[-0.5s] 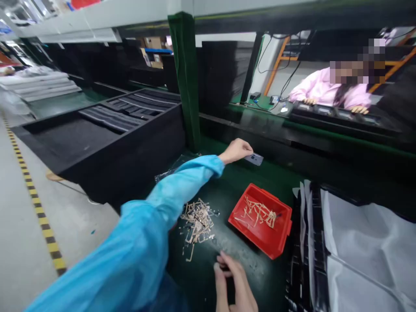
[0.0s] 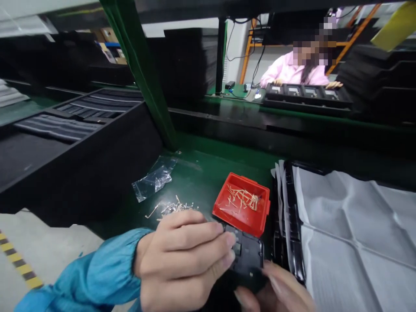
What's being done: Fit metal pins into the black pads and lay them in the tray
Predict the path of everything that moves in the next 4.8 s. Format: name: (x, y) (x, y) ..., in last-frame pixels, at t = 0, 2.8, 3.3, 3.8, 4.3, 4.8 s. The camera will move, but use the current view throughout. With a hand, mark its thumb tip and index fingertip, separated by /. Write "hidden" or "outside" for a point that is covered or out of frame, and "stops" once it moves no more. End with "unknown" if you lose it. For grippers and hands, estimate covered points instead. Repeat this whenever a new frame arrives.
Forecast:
left hand: (220, 271)/(227, 269) outside outside outside outside (101, 298)/(115, 262)

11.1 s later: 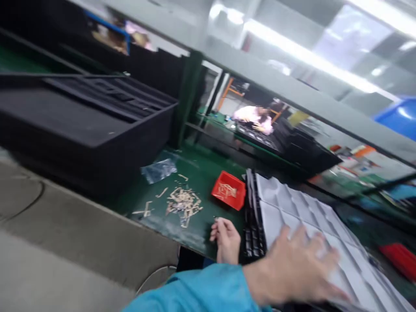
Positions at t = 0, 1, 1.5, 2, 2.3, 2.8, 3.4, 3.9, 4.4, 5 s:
white foam cover sheet: (312, 234) (312, 234) (341, 246) (347, 246) (366, 250) (372, 244) (346, 240) (341, 217) stops
small metal pin: (215, 218) hidden hidden hidden hidden hidden (355, 275) (343, 258) (343, 280) (333, 305)
left hand: (349, 296)/(325, 251) (312, 266)/(306, 269) (318, 245)/(324, 257) (320, 242)/(318, 249) (337, 236)/(336, 242) (367, 243)/(362, 243) (302, 236)/(311, 245) (245, 179)/(260, 168) (187, 205)/(185, 190) (206, 179)/(201, 173)

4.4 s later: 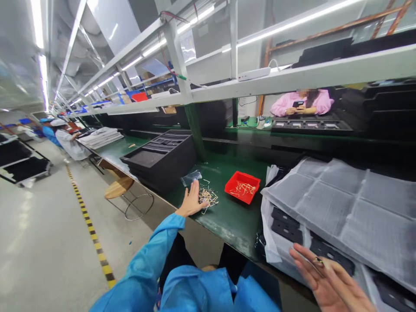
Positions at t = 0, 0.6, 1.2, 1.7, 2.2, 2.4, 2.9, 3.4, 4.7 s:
black plastic pad: (287, 231) (287, 231) (287, 231) (287, 231) (287, 231) (287, 231) (289, 230) (290, 226) (211, 212)
small metal pin: (318, 262) (286, 271) (269, 274) (245, 279) (220, 239) (223, 219) hidden hidden (213, 208)
left hand: (204, 198)/(203, 188) (213, 178)/(211, 174) (207, 166)/(207, 165) (207, 174)/(207, 172) (210, 181)/(211, 178) (219, 184)/(219, 180) (284, 232)/(276, 219) (276, 218)/(275, 216) (207, 204)/(219, 205)
right hand: (326, 265)/(315, 264) (295, 280)/(287, 272) (275, 278)/(268, 274) (251, 278)/(245, 277) (222, 237)/(221, 242) (223, 220)/(224, 224) unknown

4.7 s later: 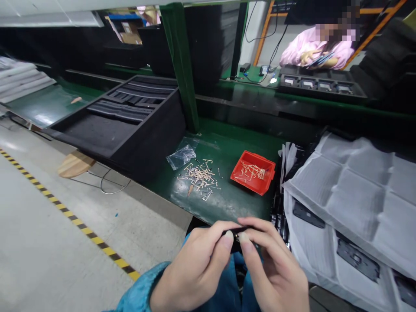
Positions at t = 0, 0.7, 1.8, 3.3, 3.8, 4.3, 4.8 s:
black plastic pad: (235, 239) (236, 239) (239, 249) (226, 231) (231, 242) (240, 282) (242, 280)
left hand: (233, 236)/(248, 228) (222, 228)/(228, 243) (224, 238)/(226, 258) (218, 223)/(218, 238) (220, 238)/(223, 247) (228, 282)/(245, 292) (237, 302)/(244, 305)
right hand: (244, 241)/(237, 241) (250, 240)/(256, 232) (243, 252)/(254, 234) (228, 227)/(236, 213) (239, 236)/(234, 236) (256, 298)/(260, 296) (257, 290)/(263, 293)

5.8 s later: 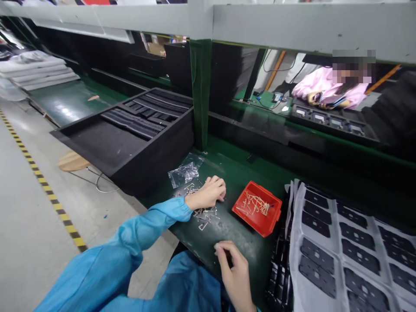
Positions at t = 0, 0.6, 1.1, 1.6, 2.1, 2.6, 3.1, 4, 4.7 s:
black plastic pad: (317, 277) (317, 277) (317, 277) (317, 277) (317, 277) (317, 277) (276, 221) (234, 254) (239, 262)
small metal pin: hidden (226, 233) (224, 233) (228, 239) (197, 210) (226, 229) (251, 246) (243, 255) hidden
left hand: (231, 197)/(229, 193) (234, 221)/(234, 227) (231, 221)/(230, 228) (233, 234)/(230, 232) (199, 205)/(202, 206) (291, 252)/(291, 241) (281, 227)/(281, 227) (245, 260)/(248, 256) (236, 250)/(237, 261)
right hand: (221, 245)/(216, 252) (228, 243)/(223, 236) (227, 244)/(220, 238) (229, 246)/(222, 243) (245, 235)/(247, 224) unknown

